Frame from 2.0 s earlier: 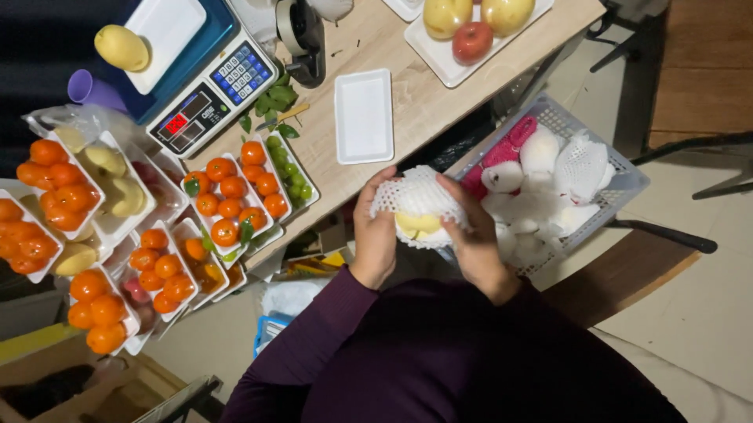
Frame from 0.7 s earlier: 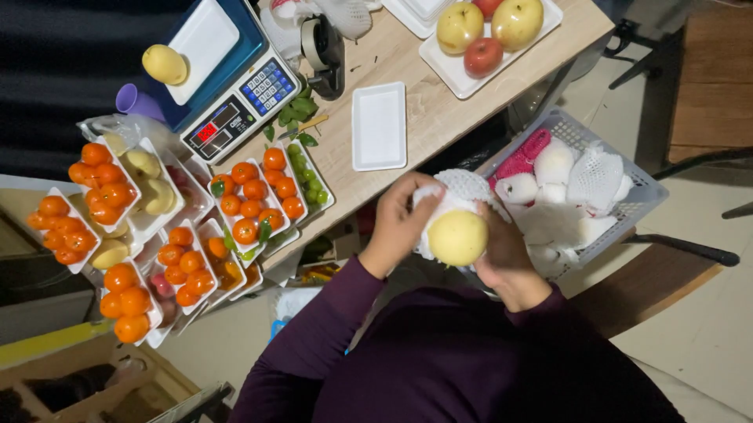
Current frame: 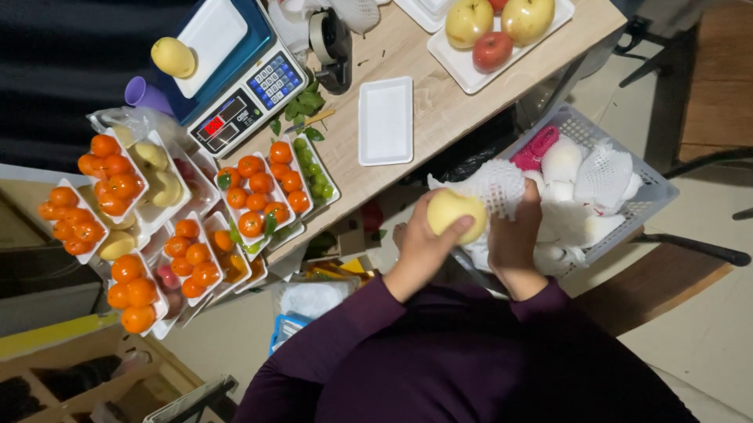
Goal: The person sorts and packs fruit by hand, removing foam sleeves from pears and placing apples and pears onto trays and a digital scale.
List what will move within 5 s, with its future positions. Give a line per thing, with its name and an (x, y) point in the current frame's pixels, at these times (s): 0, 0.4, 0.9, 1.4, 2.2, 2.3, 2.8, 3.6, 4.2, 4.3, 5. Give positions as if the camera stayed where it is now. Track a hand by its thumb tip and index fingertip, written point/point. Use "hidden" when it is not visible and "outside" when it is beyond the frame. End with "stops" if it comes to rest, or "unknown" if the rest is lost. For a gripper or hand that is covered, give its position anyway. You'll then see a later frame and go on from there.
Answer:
yellow pear: (455, 216) (426, 204) (431, 201) (463, 212) (462, 203) (464, 201) (380, 171) (242, 151) (171, 62) (183, 32) (187, 23)
white foam net sleeve: (494, 190) (500, 228) (526, 221) hidden hidden hidden hidden hidden hidden hidden hidden
left hand: (474, 214)/(447, 189) (394, 187)/(453, 197) (400, 188)/(454, 198) (440, 188)/(480, 203) (434, 183)/(478, 192) (436, 185)/(470, 182) (341, 161)/(389, 147) (207, 148)/(244, 127) (153, 184)/(173, 159) (171, 201)/(194, 181) (136, 212)/(162, 195)
right hand: (493, 210)/(505, 175) (501, 204)/(544, 195) (552, 230)/(552, 214) (481, 231)/(489, 219) (482, 207)/(487, 205) (485, 204)/(491, 203) (521, 189)/(519, 179) (370, 62)/(373, 18) (182, 86)/(158, 46) (194, 52)/(170, 14) (202, 40)/outside

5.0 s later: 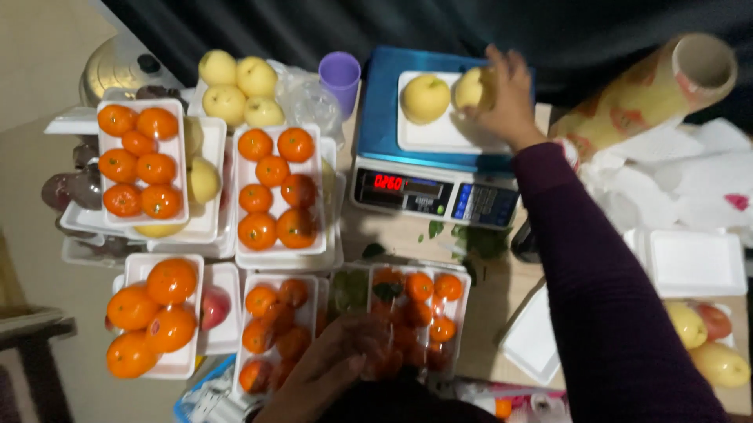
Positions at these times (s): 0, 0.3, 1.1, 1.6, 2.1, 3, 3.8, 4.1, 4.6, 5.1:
yellow pear: hidden hidden hidden hidden hidden outside (416, 413) (416, 381) (422, 410) (420, 420)
white foam net sleeve: hidden hidden hidden hidden hidden outside (417, 373) (417, 357) (424, 371) (424, 364)
left hand: (363, 361)/(379, 324) (403, 403)/(415, 353) outside outside outside outside (385, 390)/(392, 352) (410, 384)/(391, 325) (411, 395)/(412, 344) (410, 398)/(412, 361)
right hand: (466, 112)/(490, 49) (618, 197)/(650, 177) (469, 406)/(488, 387) (471, 407)/(497, 389) unknown

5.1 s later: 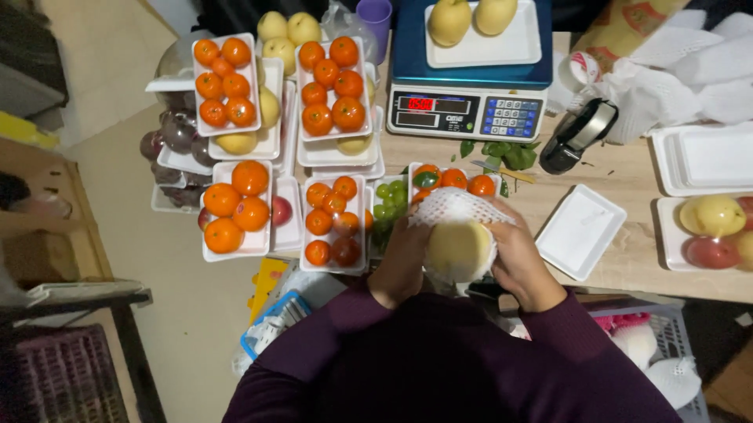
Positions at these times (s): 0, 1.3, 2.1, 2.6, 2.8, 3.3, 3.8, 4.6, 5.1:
yellow pear: (458, 248) (564, 242) (592, 263) (583, 221) (576, 226) (658, 290) (726, 374) (386, 258) (319, 223)
white foam net sleeve: (459, 209) (553, 215) (576, 252) (654, 177) (643, 159) stops
left hand: (447, 213)/(448, 197) (552, 244)/(518, 195) (574, 247)/(544, 218) (518, 194)/(527, 206) (513, 210)/(519, 209) (565, 230)/(586, 263) (621, 292)/(626, 306) (351, 253)/(357, 229) (295, 235)/(296, 210)
right hand: (476, 220)/(469, 196) (566, 228)/(584, 218) (586, 262)/(623, 252) (692, 159)/(713, 200) (713, 124)/(736, 160) (628, 293)/(636, 285) (680, 347)/(682, 338) (633, 174)/(651, 140) (501, 137)/(492, 100)

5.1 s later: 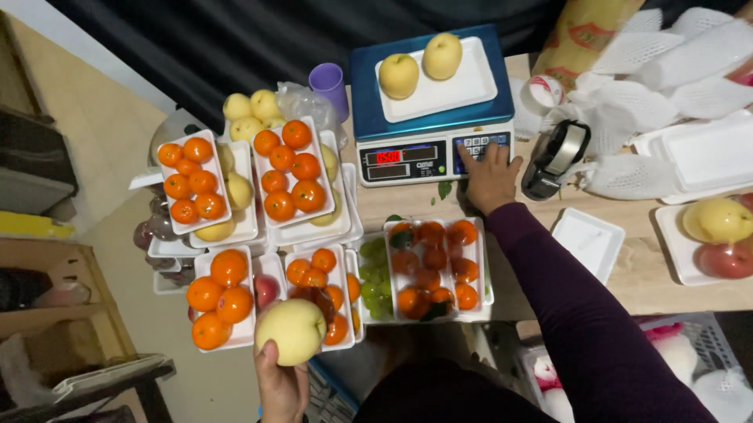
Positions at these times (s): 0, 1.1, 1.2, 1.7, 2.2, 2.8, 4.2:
yellow pear: (291, 331) (448, 268) (464, 268) (467, 85) (441, 83) (495, 113) (495, 113)
left hand: (269, 345)/(273, 308) (404, 245)/(454, 260) (435, 269)/(458, 274) unknown
right hand: (477, 179)/(460, 145) (458, 303)/(476, 240) (466, 295)/(498, 224) (453, 100)/(472, 73) (439, 108)/(471, 59) outside outside

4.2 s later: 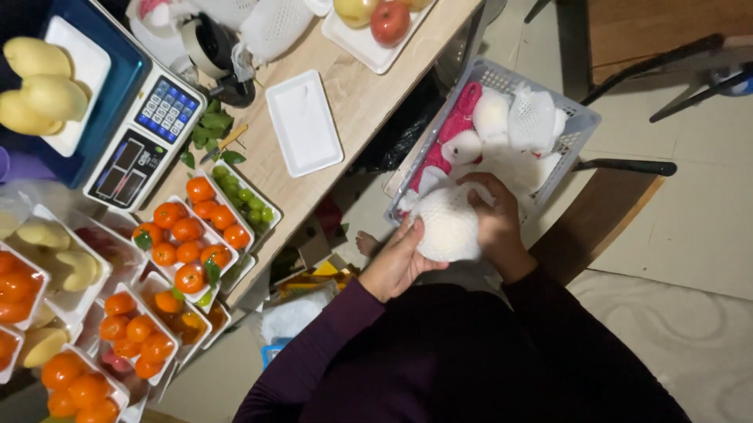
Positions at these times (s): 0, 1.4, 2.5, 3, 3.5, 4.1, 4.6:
golden yellow pear: (448, 224) (433, 231) (428, 226) (401, 250) (425, 221) (511, 205) (547, 216)
white foam net sleeve: (448, 221) (443, 200) (468, 211) (457, 199) (471, 204) (471, 221) (498, 229)
left hand: (420, 219)/(432, 206) (397, 212)/(419, 193) (405, 246)/(400, 203) (394, 264)/(394, 223) (394, 215)/(431, 217) (459, 204)/(457, 208) (473, 203)/(479, 179)
right hand: (472, 188)/(463, 177) (463, 222)/(456, 181) (458, 224)/(484, 195) (464, 202)/(486, 183) (477, 211)/(500, 176) (521, 189)/(520, 177) (575, 188)/(546, 195)

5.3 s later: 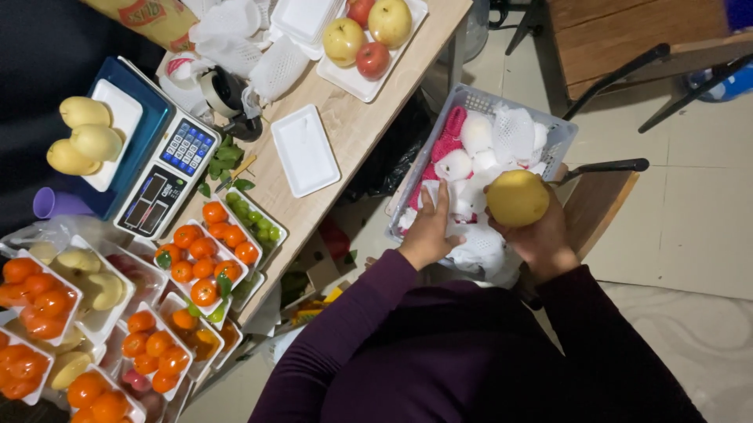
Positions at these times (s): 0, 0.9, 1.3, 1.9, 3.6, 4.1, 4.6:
golden yellow pear: (518, 199) (445, 213) (426, 219) (329, 200) (103, 105) stops
small empty white foam tray: (305, 150) (305, 150) (305, 150) (305, 150) (305, 150) (292, 134) (262, 183)
left hand: (461, 235)/(445, 183) (430, 175)/(463, 195) (406, 189)/(432, 199) (274, 230)/(284, 195) (59, 153)/(26, 127) (320, 166)/(323, 159) (299, 194)/(293, 183)
right hand: (538, 177)/(509, 178) (463, 222)/(460, 198) (501, 170)/(493, 189) (330, 221)/(318, 162) (66, 28)/(59, 17) unknown

